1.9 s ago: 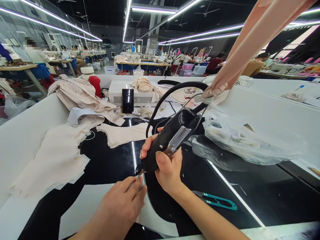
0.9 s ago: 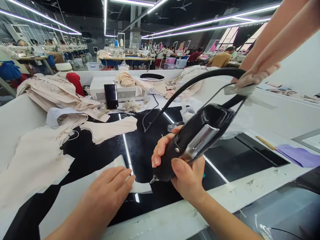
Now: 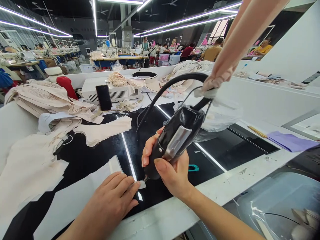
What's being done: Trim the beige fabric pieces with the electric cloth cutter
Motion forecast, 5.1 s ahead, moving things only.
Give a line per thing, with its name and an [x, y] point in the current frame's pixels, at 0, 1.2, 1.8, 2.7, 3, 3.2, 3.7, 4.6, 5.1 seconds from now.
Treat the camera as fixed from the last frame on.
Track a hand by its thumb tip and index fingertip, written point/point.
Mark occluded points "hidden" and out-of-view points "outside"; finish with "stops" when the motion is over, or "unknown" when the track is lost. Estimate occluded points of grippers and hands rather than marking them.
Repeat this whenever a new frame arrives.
black electric cloth cutter: [175, 140] [181, 146] [191, 142] [188, 148] [185, 145] [185, 132] [195, 111] [195, 111] [188, 118]
left hand: [135, 196]/[139, 184] [136, 197]/[141, 184] [136, 196]/[141, 183] [137, 196]/[139, 182] [135, 192]/[138, 179] [134, 192]/[139, 177] [133, 192]/[140, 177] [136, 196]/[143, 182] [138, 203]/[144, 189]
right hand: [155, 160]/[159, 134] [161, 168]/[162, 138] [171, 161]/[173, 141] [162, 167]/[163, 142] [159, 165]/[163, 141] [162, 151]/[168, 135] [175, 181]/[158, 175] [210, 161]/[210, 176] [172, 134]/[172, 120]

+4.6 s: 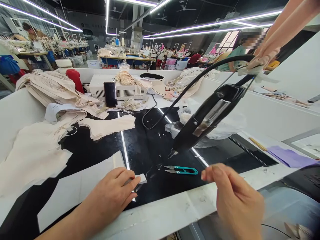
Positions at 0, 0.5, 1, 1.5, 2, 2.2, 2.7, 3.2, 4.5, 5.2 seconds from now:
black electric cloth cutter: [209, 117] [198, 121] [191, 140] [189, 139] [189, 140] [192, 138] [190, 141] [192, 141] [195, 145] [201, 148]
left hand: [134, 191]/[142, 179] [135, 199]/[143, 186] [134, 200]/[142, 186] [133, 200]/[141, 184] [132, 199]/[142, 182] [133, 199]/[142, 182] [133, 199]/[142, 182] [134, 198]/[141, 181] [135, 197]/[141, 182] [133, 195]/[138, 187]
right hand: [210, 166]/[209, 179] [180, 134]/[180, 122] [167, 156]/[174, 132] [165, 155]/[172, 130] [164, 154]/[171, 129] [168, 153]/[173, 137] [165, 156]/[172, 132] [168, 158]/[173, 133] [169, 156]/[177, 135] [173, 163]/[182, 136]

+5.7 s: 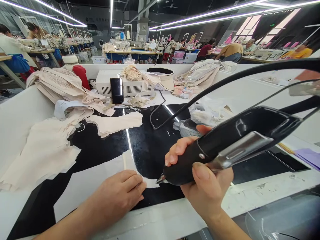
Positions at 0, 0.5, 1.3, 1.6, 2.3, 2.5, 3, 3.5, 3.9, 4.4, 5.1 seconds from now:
black electric cloth cutter: [227, 143] [199, 138] [212, 140] [214, 140] [213, 145] [216, 145] [214, 146] [226, 148] [215, 137] [199, 133] [183, 132]
pale beige fabric piece: [98, 183] [99, 183] [98, 182] [99, 183] [98, 183] [98, 184] [98, 184] [98, 182] [111, 172] [127, 197] [121, 196]
left hand: [144, 195]/[146, 186] [144, 195]/[147, 186] [143, 195]/[146, 187] [142, 195]/[147, 187] [143, 194]/[146, 188] [143, 193]/[146, 187] [143, 193]/[147, 188] [144, 194]/[146, 187] [132, 178]/[137, 174] [131, 186]/[137, 187] [136, 183]/[141, 163]
right hand: [191, 160]/[201, 128] [168, 154]/[179, 128] [178, 157]/[188, 129] [180, 155]/[189, 127] [174, 164]/[180, 136] [177, 164]/[185, 140] [175, 163]/[186, 141] [185, 165]/[193, 140] [183, 148]/[192, 132] [174, 139]/[186, 135] [163, 139]/[173, 126]

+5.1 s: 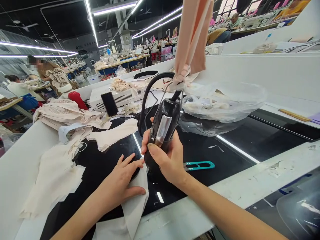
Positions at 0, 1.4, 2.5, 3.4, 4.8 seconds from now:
black electric cloth cutter: [162, 132] [155, 132] [161, 136] [159, 141] [162, 140]
left hand: [143, 190]/[144, 169] [139, 189]/[144, 172] [138, 189]/[143, 172] [138, 189]/[145, 167] [137, 184]/[140, 172]
right hand: [144, 143]/[154, 128] [139, 141]/[147, 132] [141, 150]/[151, 140] [140, 157]/[148, 142] [141, 154]/[151, 144]

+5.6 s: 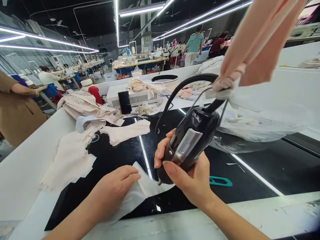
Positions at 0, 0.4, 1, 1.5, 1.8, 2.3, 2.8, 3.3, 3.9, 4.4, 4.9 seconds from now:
black electric cloth cutter: [187, 143] [200, 150] [206, 140] [168, 124] [168, 126] [176, 126] [173, 130] [185, 129] [179, 134] [185, 134] [197, 135]
pale beige fabric piece: [131, 199] [131, 201] [133, 201] [135, 200] [134, 201] [134, 202] [132, 202] [132, 202] [133, 205] [133, 206] [129, 201]
left hand: [123, 182]/[141, 178] [132, 175]/[142, 171] [131, 179]/[141, 174] [133, 180]/[143, 174] [134, 180]/[143, 173] [131, 180]/[142, 175] [132, 181]/[142, 177] [135, 184]/[145, 179] [138, 190]/[148, 185] [135, 190]/[147, 188] [133, 186]/[143, 185]
right hand: [157, 158]/[169, 141] [171, 161]/[176, 145] [168, 152]/[170, 134] [140, 136]/[146, 122] [139, 138]/[146, 124] [144, 137]/[150, 123] [142, 140]/[149, 127] [152, 142]/[159, 127] [147, 146]/[156, 135] [150, 148]/[158, 133] [157, 151]/[164, 133]

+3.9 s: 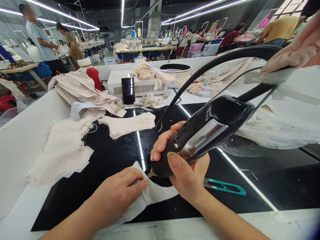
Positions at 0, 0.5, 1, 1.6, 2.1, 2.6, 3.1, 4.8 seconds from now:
black electric cloth cutter: [203, 135] [211, 136] [229, 139] [238, 150] [231, 147] [225, 147] [211, 145] [250, 114]
pale beige fabric piece: [133, 205] [133, 206] [129, 201] [110, 190] [112, 194] [115, 195] [114, 196] [128, 201]
teal thread snips: [222, 186] [222, 186] [222, 186] [222, 186] [222, 186] [222, 186] [222, 186] [218, 193]
left hand: [140, 188]/[150, 184] [136, 188]/[149, 187] [134, 185]/[145, 184] [144, 189]/[153, 187] [146, 195]/[156, 189] [146, 193]/[159, 188] [148, 195]/[162, 191] [141, 173]/[138, 169]
right hand: [167, 150]/[175, 134] [172, 154]/[179, 133] [184, 159]/[189, 134] [193, 167]/[198, 141] [188, 166]/[195, 153] [181, 163]/[194, 147] [170, 160]/[187, 147] [227, 199]/[228, 207]

